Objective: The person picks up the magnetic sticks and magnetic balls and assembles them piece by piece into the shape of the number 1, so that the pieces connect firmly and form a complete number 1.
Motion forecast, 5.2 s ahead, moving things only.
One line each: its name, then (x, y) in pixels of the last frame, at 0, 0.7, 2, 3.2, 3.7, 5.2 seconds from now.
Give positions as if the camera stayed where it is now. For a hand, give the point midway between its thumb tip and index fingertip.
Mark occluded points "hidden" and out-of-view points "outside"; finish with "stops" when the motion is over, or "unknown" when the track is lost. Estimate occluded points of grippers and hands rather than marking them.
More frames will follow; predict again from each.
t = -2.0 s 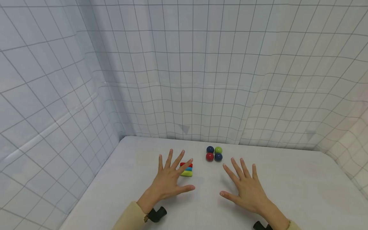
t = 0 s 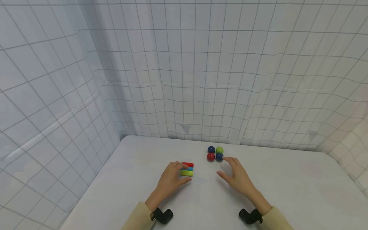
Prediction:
right hand: (214, 165) (214, 160) (212, 156) (212, 156) (213, 156) (215, 158)

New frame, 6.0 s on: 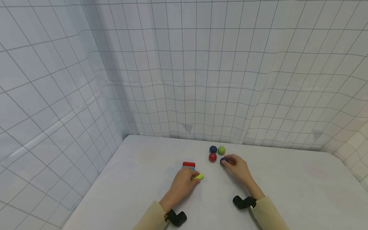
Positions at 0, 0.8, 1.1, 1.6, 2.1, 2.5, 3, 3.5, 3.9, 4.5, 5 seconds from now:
yellow-green magnetic stick: (199, 177) (203, 178) (205, 177) (209, 177) (210, 177) (211, 177) (211, 177) (213, 177) (214, 176) stops
left hand: (194, 178) (198, 178) (200, 178) (204, 178) (205, 177) (206, 177) (207, 177) (208, 176) stops

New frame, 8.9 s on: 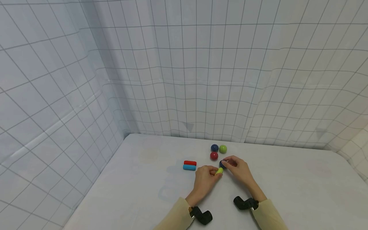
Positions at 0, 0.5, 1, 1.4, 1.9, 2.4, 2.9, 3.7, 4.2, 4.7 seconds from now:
left hand: (214, 171) (214, 171) (214, 171) (215, 171) (215, 171) (216, 171) (217, 171) (214, 168) (213, 166) (210, 156)

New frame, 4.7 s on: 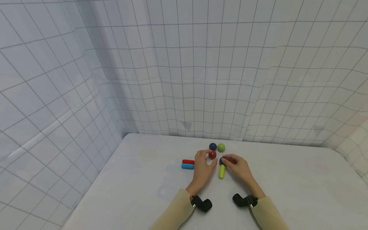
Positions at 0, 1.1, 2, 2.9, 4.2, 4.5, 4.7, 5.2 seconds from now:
red magnetic ball: (212, 155) (212, 155) (212, 157) (212, 158) (213, 170) (213, 171) stops
left hand: (208, 155) (208, 152) (210, 154) (208, 157) (209, 168) (209, 170) (209, 171) (210, 173)

